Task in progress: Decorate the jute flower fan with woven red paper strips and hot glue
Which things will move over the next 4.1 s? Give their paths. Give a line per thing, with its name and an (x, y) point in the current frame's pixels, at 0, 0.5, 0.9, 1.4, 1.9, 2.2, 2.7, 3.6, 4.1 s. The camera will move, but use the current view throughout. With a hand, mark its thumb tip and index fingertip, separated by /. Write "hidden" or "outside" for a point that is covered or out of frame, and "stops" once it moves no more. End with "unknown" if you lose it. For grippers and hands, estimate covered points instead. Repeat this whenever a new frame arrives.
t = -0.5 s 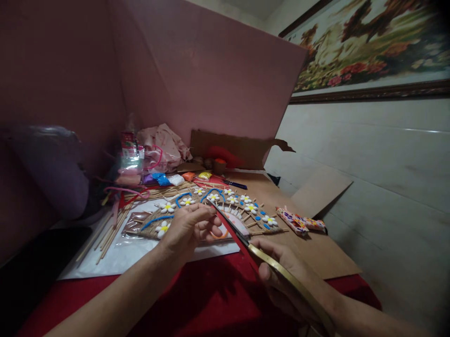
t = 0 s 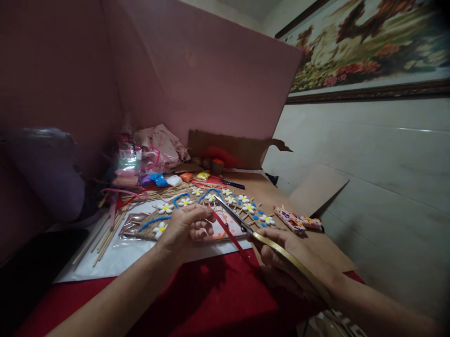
gold-handled scissors: (259, 238) (258, 244) (258, 250) (256, 250) (255, 252) (255, 252) (257, 250) (253, 183) (255, 187)

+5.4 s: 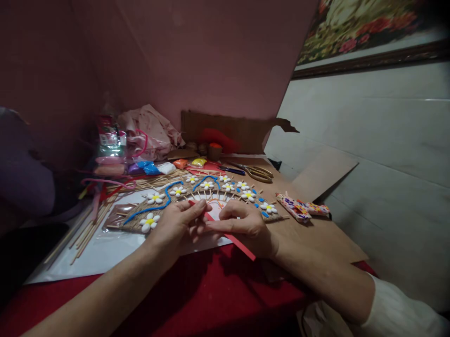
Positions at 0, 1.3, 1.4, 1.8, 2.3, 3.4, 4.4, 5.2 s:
red paper strip: (230, 237) (199, 199) (197, 196) (215, 189) (209, 193) (201, 193) (200, 187) (202, 186)
left hand: (209, 202)/(210, 208) (211, 201)/(209, 208) (210, 198)/(208, 208) (220, 208)/(217, 218) (222, 215)/(216, 219) (219, 213)/(216, 212) (218, 211)/(213, 213) (222, 211)/(213, 213)
right hand: (216, 234)/(206, 229) (218, 235)/(209, 237) (216, 231)/(212, 234) (215, 225)/(219, 227) (218, 225)/(216, 227) (220, 223)/(216, 216) (220, 224)/(216, 226) (222, 225)/(213, 225)

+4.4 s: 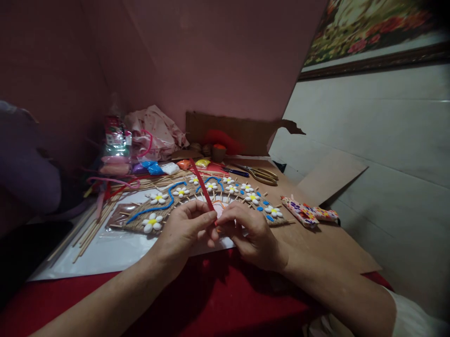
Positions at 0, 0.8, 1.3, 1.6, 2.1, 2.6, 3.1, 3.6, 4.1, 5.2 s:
red paper strip: (203, 188) (206, 187) (208, 190) (206, 188) (208, 187) (209, 192) (209, 192) (209, 191) (209, 192) (216, 189)
left hand: (222, 213)/(216, 215) (225, 213)/(216, 215) (225, 216)/(213, 213) (223, 213)/(212, 216) (225, 214)/(215, 216) (226, 215)/(215, 216) (223, 214)/(216, 216) (223, 214)/(216, 216) (221, 213)/(216, 215) (228, 220)/(221, 217)

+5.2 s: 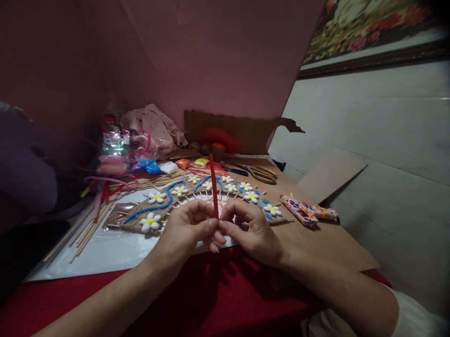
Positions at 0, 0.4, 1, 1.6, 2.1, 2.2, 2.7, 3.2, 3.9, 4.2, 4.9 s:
red paper strip: (214, 188) (209, 193) (206, 193) (224, 188) (222, 186) (219, 186) (218, 198) (248, 201) (257, 209) (261, 207) (261, 215)
left hand: (226, 219)/(219, 216) (223, 216)/(216, 210) (223, 216)/(217, 214) (221, 215)/(215, 212) (223, 218)/(216, 209) (223, 218)/(216, 210) (223, 220)/(217, 208) (223, 217)/(217, 206) (231, 221)/(224, 219) stops
right hand: (220, 222)/(221, 225) (221, 221)/(221, 221) (223, 225)/(219, 226) (221, 228)/(220, 228) (222, 225)/(221, 226) (222, 225)/(221, 225) (222, 209)/(220, 214) (222, 217)/(224, 220) stops

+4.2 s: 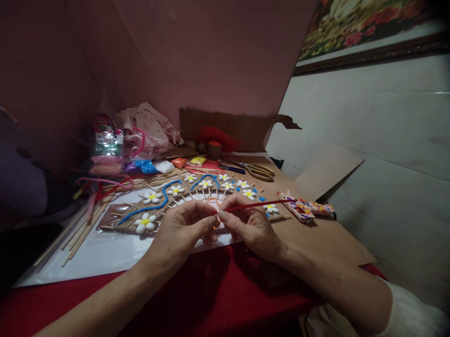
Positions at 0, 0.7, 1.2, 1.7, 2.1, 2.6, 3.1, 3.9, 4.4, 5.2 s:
red paper strip: (256, 205) (256, 213) (258, 216) (262, 218) (262, 228) (256, 226) (255, 222) (261, 235) (258, 245) (261, 237)
left hand: (223, 217)/(220, 218) (222, 215)/(219, 219) (223, 216)/(219, 221) (223, 216)/(221, 221) (221, 216)/(218, 223) (220, 218)/(220, 223) (219, 215)/(218, 222) (219, 217)/(216, 223) (219, 219)/(215, 226) (220, 216)/(218, 224)
right hand: (220, 214)/(222, 215) (219, 214)/(221, 217) (219, 217)/(221, 219) (219, 217)/(220, 219) (218, 220)/(218, 222) (219, 220)/(217, 223) (218, 219)/(216, 221) (221, 219)/(216, 221) (220, 225)/(213, 224) (222, 222)/(214, 220)

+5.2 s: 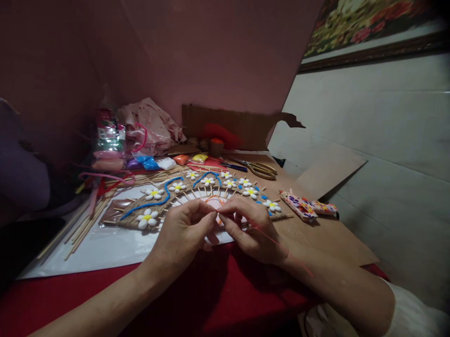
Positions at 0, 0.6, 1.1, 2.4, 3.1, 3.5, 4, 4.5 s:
red paper strip: (264, 235) (266, 251) (272, 246) (264, 249) (259, 198) (270, 234) (262, 257) (273, 251)
left hand: (223, 213)/(221, 220) (224, 211)/(222, 223) (223, 213)/(223, 223) (222, 212)/(219, 223) (226, 220)/(222, 236) (222, 215)/(221, 228) stops
right hand: (224, 219)/(217, 217) (224, 222)/(220, 220) (224, 220)/(222, 219) (223, 222)/(219, 221) (222, 225)/(225, 225) (224, 221)/(221, 224) (223, 229)/(217, 226) (224, 224)/(220, 222)

